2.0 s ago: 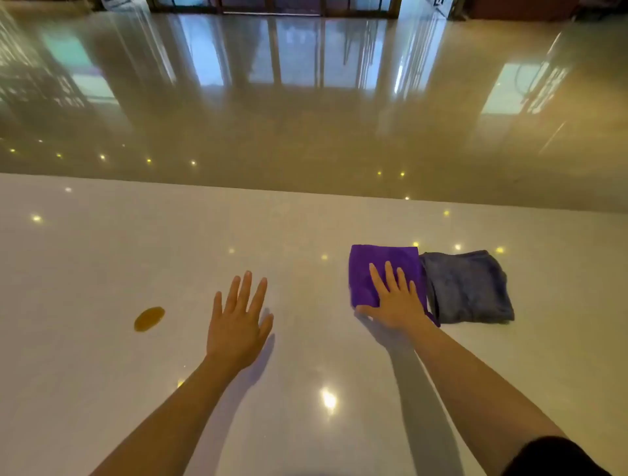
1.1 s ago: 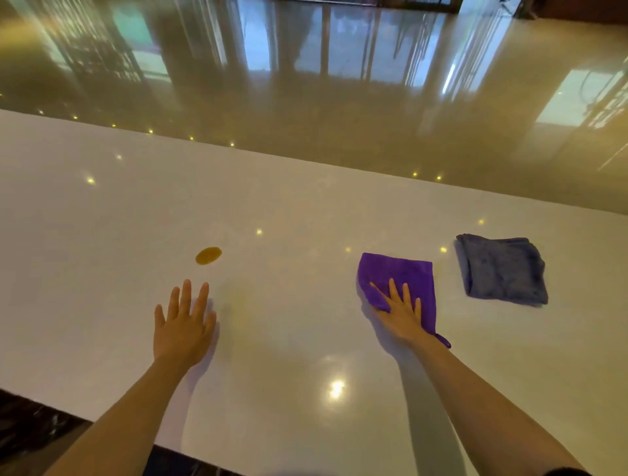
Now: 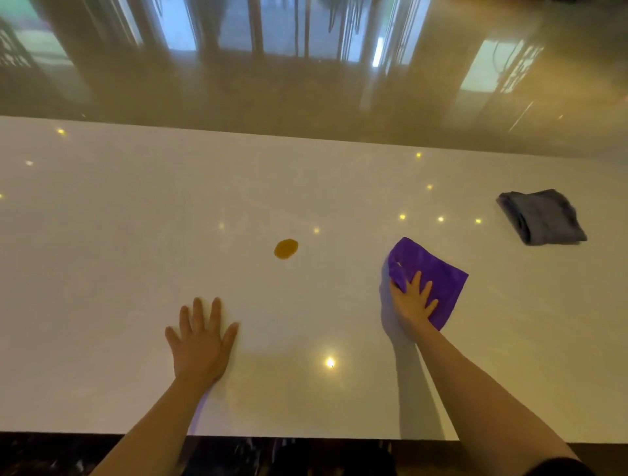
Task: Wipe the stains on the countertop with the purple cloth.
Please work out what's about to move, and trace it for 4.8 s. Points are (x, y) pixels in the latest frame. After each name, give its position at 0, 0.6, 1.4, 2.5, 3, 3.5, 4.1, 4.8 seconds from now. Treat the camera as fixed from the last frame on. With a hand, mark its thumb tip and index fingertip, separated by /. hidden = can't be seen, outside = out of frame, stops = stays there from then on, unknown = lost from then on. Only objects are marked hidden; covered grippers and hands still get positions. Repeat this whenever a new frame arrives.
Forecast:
purple cloth: (427, 280) (339, 247) (287, 244) (414, 306) (398, 324) (322, 339) (378, 352) (458, 304)
left hand: (231, 323)/(212, 297) (220, 326)/(210, 297) (230, 324)/(205, 299) (219, 326)/(209, 299) (221, 326)/(210, 299) (223, 326)/(211, 300) (221, 326)/(211, 301) (262, 305)/(246, 286)
right hand: (389, 283)/(415, 273) (297, 244)/(317, 233) (269, 274)/(264, 257) (408, 345)/(406, 311) (371, 338)/(380, 315) (293, 374)/(298, 341) (382, 387)/(373, 349) (462, 303)/(449, 307)

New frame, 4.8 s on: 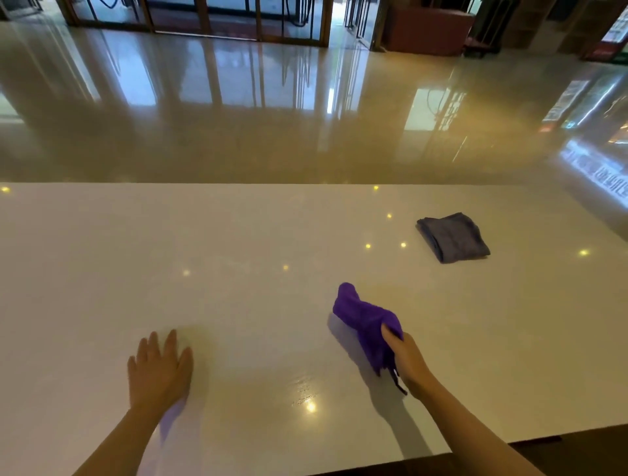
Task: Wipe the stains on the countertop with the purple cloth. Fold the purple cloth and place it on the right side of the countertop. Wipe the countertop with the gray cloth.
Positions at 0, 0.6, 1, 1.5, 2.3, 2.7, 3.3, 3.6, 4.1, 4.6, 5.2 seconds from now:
purple cloth: (369, 325) (359, 263) (399, 231) stops
gray cloth: (453, 238) (453, 238) (453, 238) (453, 238) (451, 236) (470, 264) (405, 282) (355, 274) (242, 266) (177, 308) (355, 300)
left hand: (187, 351)/(172, 333) (367, 267)/(374, 266) (395, 222)/(394, 223) (377, 224)/(387, 222) (350, 243)/(345, 239) (296, 275)/(288, 267) (139, 347)/(128, 331) (102, 362)/(97, 341) (94, 371)/(94, 345) (95, 373)/(94, 351) (102, 379)/(95, 361)
right hand: (370, 323)/(365, 329) (349, 302)/(344, 265) (410, 233)/(403, 226) (416, 229)/(413, 216) (444, 250)/(441, 227) (460, 274)/(459, 258) (367, 283)/(390, 276) (318, 281)/(346, 269) (208, 280)/(228, 262) (165, 344)/(165, 316) (351, 329)/(349, 299)

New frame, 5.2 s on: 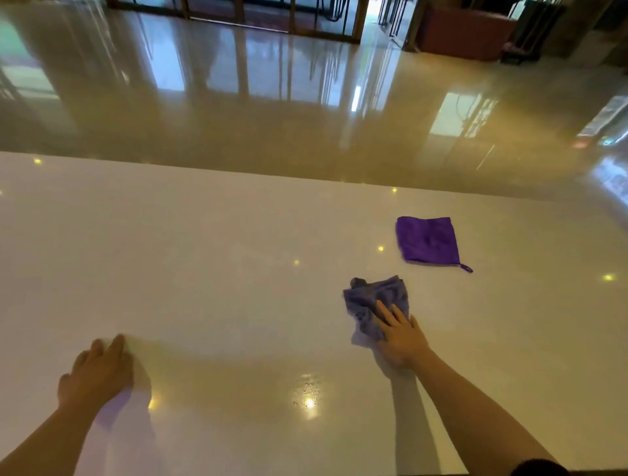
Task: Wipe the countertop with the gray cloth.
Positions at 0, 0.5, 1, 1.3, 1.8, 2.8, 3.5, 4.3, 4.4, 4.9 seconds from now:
gray cloth: (378, 304) (365, 321) (350, 320) (359, 321) (333, 322) (258, 384) (406, 358) (454, 333) (452, 334) (469, 299)
left hand: (123, 356)/(117, 338) (116, 368)/(113, 346) (111, 365)/(115, 344) (112, 364)/(116, 344) (115, 367)/(116, 347) (118, 365)/(116, 344) (215, 335)/(207, 319) (326, 320)/(319, 316) (337, 316)/(330, 311) (449, 295)/(452, 304)
right hand: (371, 334)/(371, 303) (322, 336)/(337, 313) (328, 334)/(342, 304) (333, 333)/(355, 303) (321, 345)/(321, 319) (272, 411)/(247, 401) (432, 409)/(401, 378) (437, 355)/(429, 333) (437, 354)/(436, 330) (447, 326)/(443, 297)

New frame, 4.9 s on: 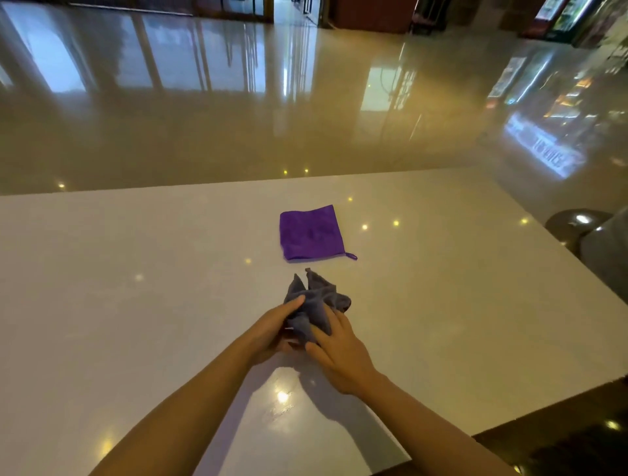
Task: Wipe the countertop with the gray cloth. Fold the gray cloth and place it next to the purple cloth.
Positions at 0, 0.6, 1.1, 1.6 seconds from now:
gray cloth: (314, 304) (399, 252) (399, 221) (378, 209)
left hand: (304, 300)/(312, 307) (401, 245)/(403, 229) (386, 209)/(389, 207) (369, 204)/(370, 204)
right hand: (303, 335)/(297, 304) (398, 260)/(380, 260) (404, 217)/(388, 220) (383, 200)/(373, 204)

